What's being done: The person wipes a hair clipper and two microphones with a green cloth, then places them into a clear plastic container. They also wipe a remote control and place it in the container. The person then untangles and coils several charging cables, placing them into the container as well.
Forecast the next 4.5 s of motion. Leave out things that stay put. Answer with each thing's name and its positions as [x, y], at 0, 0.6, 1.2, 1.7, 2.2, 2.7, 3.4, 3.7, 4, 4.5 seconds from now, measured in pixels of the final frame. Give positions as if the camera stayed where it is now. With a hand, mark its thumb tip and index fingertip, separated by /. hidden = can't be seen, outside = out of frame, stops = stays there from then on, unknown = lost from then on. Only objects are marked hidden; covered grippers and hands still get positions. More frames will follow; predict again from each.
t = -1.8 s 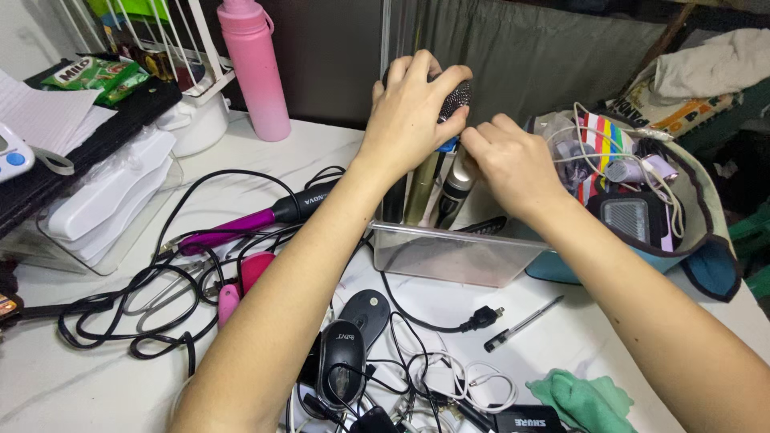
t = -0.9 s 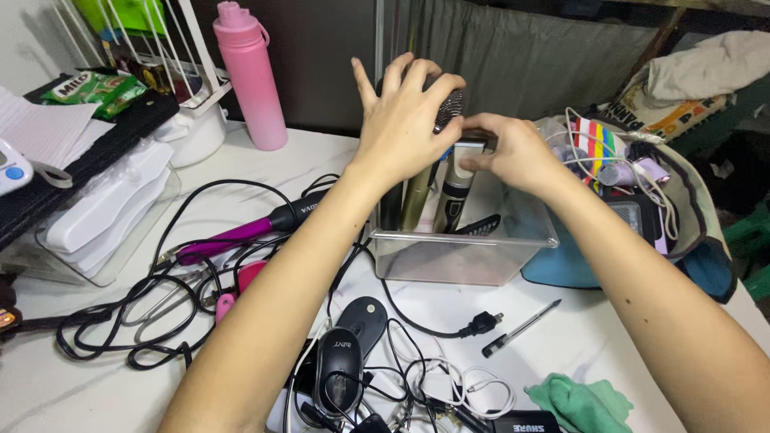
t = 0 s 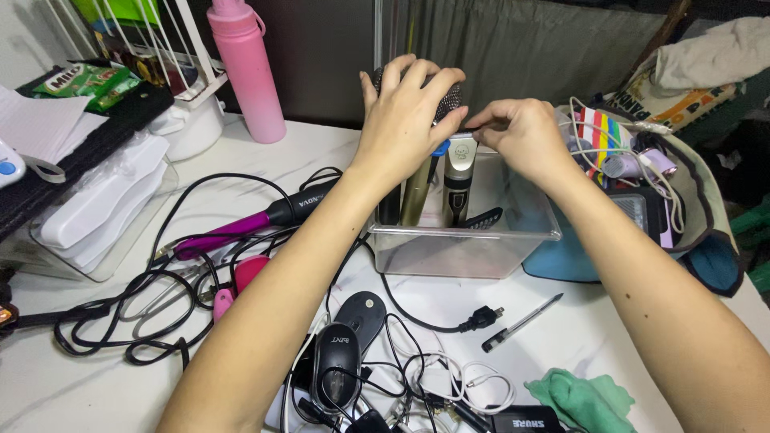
silver and black hair clipper: [458, 178] [463, 186] [457, 184] [454, 182] [455, 197] stops
black remote control: [482, 219] [482, 219] [482, 219] [482, 219] [448, 210] [417, 202] [490, 109] [425, 173] [399, 178] [398, 174]
left hand: [463, 115]/[457, 78] [463, 119]/[452, 85] [451, 112]/[448, 78] [451, 101]/[439, 42] [389, 173]/[379, 119] [438, 214]/[420, 162] [408, 171]/[399, 153] [404, 185]/[381, 145] [394, 177]/[377, 147] [384, 176]/[369, 145]
right hand: [483, 134]/[475, 123] [474, 151]/[471, 136] [469, 144]/[465, 131] [475, 149]/[470, 127] [409, 237]/[404, 235] [446, 218]/[431, 194] [525, 55]/[536, 35] [427, 138]/[442, 100] [403, 147]/[405, 130] [401, 147]/[397, 113]

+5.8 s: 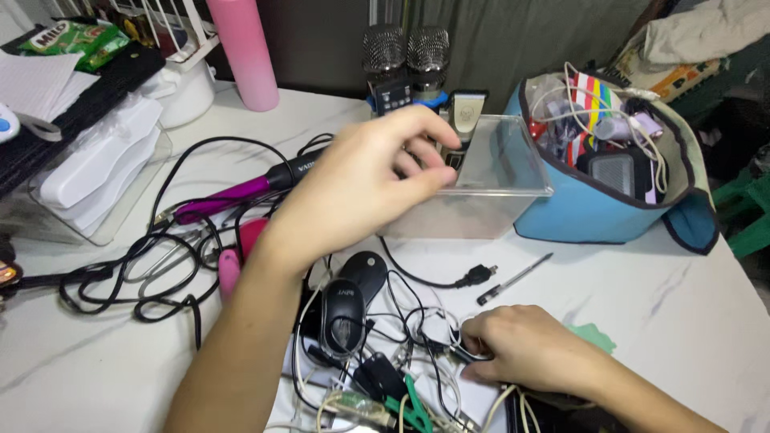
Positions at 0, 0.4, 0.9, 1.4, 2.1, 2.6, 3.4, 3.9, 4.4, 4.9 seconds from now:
small black USB stick: [467, 356] [511, 289] [525, 156] hidden hidden hidden hidden hidden hidden hidden
coiled white cable: [440, 330] [440, 330] [440, 330] [440, 330] [481, 333] [462, 315] [431, 256] [433, 372] [437, 358] [437, 358]
short black adapter cable: hidden hidden hidden hidden [448, 328] [448, 328] [448, 328] [482, 284] [530, 233] [505, 230]
left hand: [447, 184]/[448, 155] [505, 282]/[490, 262] [464, 217]/[465, 194] [447, 252]/[446, 245] [443, 356]/[459, 330] [448, 319]/[459, 301] [420, 253]/[413, 264] [440, 334]/[440, 296] [476, 226]/[503, 233] [485, 267]/[475, 257]
right hand: [470, 374]/[481, 350] [486, 297]/[477, 294] [518, 185]/[517, 170] [485, 200]/[471, 204] [501, 228]/[495, 212] [492, 353]/[489, 342] [480, 325]/[479, 314] [478, 303]/[483, 293] [548, 236]/[541, 235] [523, 251]/[531, 228]

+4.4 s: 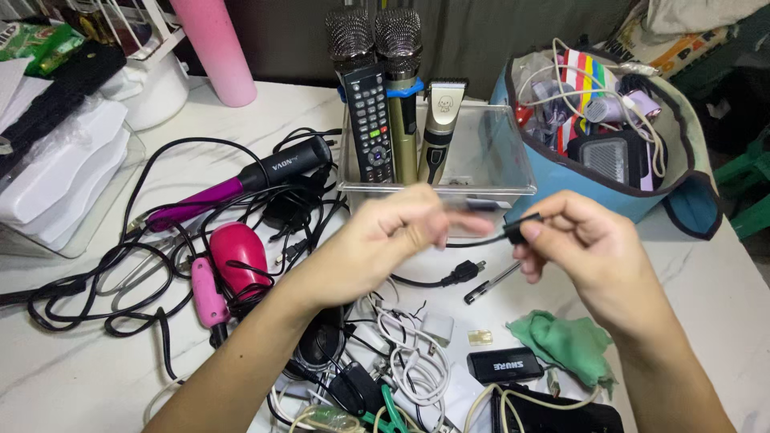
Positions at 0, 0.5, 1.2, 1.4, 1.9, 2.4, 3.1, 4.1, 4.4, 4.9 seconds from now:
coiled white cable: [415, 364] [415, 364] [415, 364] [415, 364] [415, 364] [415, 364] [415, 364] [415, 364] [415, 364] [421, 339]
short black adapter cable: [505, 235] [477, 232] [479, 239] [477, 259] [478, 264] [470, 233] [489, 143] [445, 208] stops
white charger plug: [437, 328] [437, 328] [437, 328] [437, 328] [437, 328] [437, 328] [437, 328] [437, 328] [435, 317] [433, 248]
left hand: [447, 226]/[480, 230] [463, 267]/[453, 255] [469, 265]/[481, 250] [470, 278]/[480, 260] [467, 266]/[475, 251] [465, 226]/[449, 229] [432, 191]/[420, 158] [402, 286]/[400, 264] [428, 313]/[422, 286] [472, 275]/[446, 211]
right hand: [534, 227]/[527, 226] [504, 249]/[512, 223] [483, 283]/[483, 250] [497, 280]/[487, 260] [503, 255]/[483, 229] [495, 239]/[503, 220] [508, 159]/[510, 145] [463, 264]/[454, 249] [450, 337]/[428, 300] [450, 289]/[430, 225]

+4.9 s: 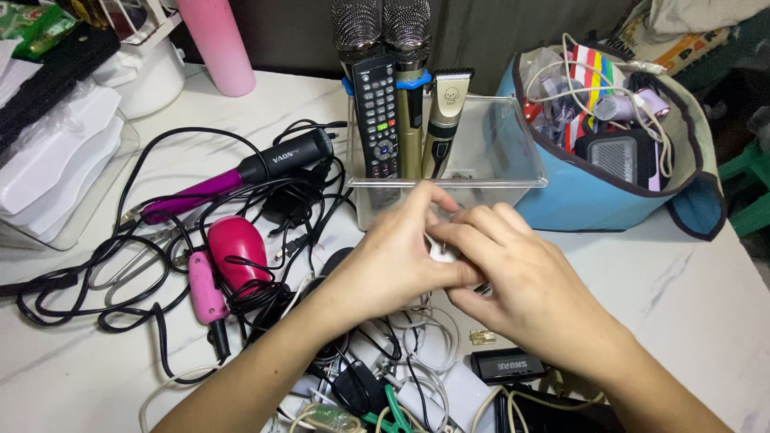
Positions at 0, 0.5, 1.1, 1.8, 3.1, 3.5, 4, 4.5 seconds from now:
coiled white cable: [430, 340] [416, 297] stops
white charger plug: [443, 248] [442, 327] stops
left hand: [482, 276]/[454, 211] [403, 199]/[410, 169] [388, 192]/[407, 175] [404, 195]/[410, 174] [451, 176]/[452, 169] [452, 173]/[451, 171] [454, 160]/[452, 161] [460, 237]/[475, 226]
right hand: [459, 290]/[441, 225] [445, 340]/[432, 299] [446, 205]/[438, 215] [498, 211]/[483, 206] [467, 191]/[463, 184] [468, 188]/[471, 178] [500, 194]/[500, 182] [517, 301]/[516, 288]

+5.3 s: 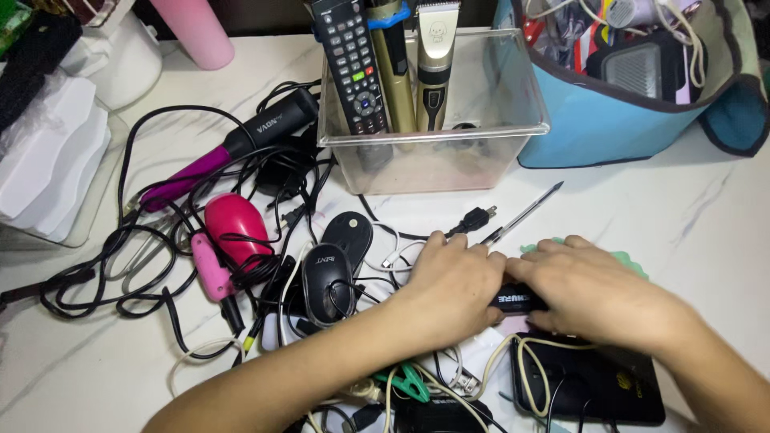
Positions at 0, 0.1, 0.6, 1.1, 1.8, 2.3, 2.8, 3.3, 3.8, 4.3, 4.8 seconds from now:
black Shure receiver: [517, 298] [515, 293] [529, 74] [475, 149] stops
long thin black cable: [571, 397] [571, 397] [571, 397] [571, 397] [571, 397] [571, 397] [571, 397] [549, 401] [535, 276] [516, 199] [520, 178]
left hand: [497, 320]/[491, 271] [497, 317]/[489, 271] [472, 144]/[464, 120] [441, 147]/[447, 127] [428, 144]/[446, 126] [430, 324]/[435, 302] [459, 284]/[456, 273] [431, 316]/[429, 302] [528, 299]/[517, 250] [336, 157]/[349, 168] [345, 188]/[324, 232]
right hand: [533, 319]/[507, 270] [529, 315]/[514, 276] [551, 103]/[567, 46] [498, 133]/[476, 129] [490, 100]/[466, 99] [592, 322]/[563, 306] [588, 314]/[571, 303] outside/[579, 424] [544, 283]/[544, 254] [663, 159]/[666, 145] [714, 194]/[721, 159]

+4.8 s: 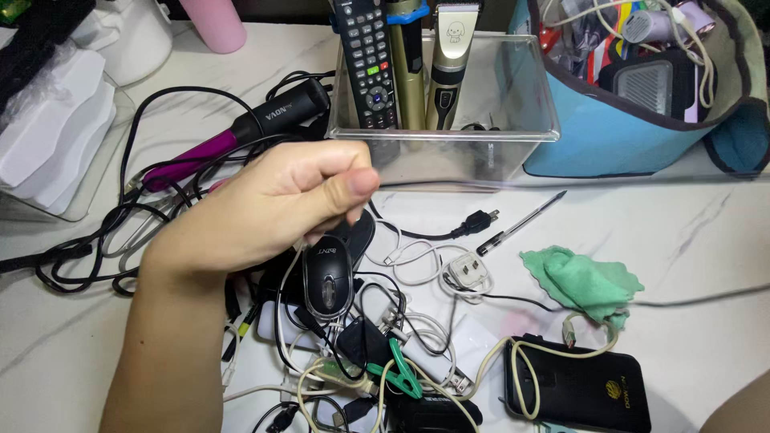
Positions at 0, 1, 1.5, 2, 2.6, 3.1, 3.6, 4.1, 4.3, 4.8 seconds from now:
long thin black cable: [529, 183] [468, 152] [411, 179] [433, 235] [455, 220] [411, 175] [387, 170] [426, 169] [427, 185] [429, 219]
left hand: [362, 178]/[337, 221] [432, 154]/[450, 181] [387, 127]/[411, 154] [429, 153]/[441, 185] [458, 180]/[476, 218] [419, 154]/[447, 178] [394, 129]/[412, 167] [453, 157]/[458, 184] [447, 173]/[453, 207] [473, 203]/[474, 214]
right hand: [719, 213]/[729, 179] [497, 180]/[486, 149] [442, 228]/[447, 197] [484, 251]/[464, 234] [527, 158]/[512, 137] [442, 216]/[444, 207] [449, 294]/[431, 265] [478, 169]/[489, 162] [496, 159]/[501, 152] [461, 206]/[460, 194]

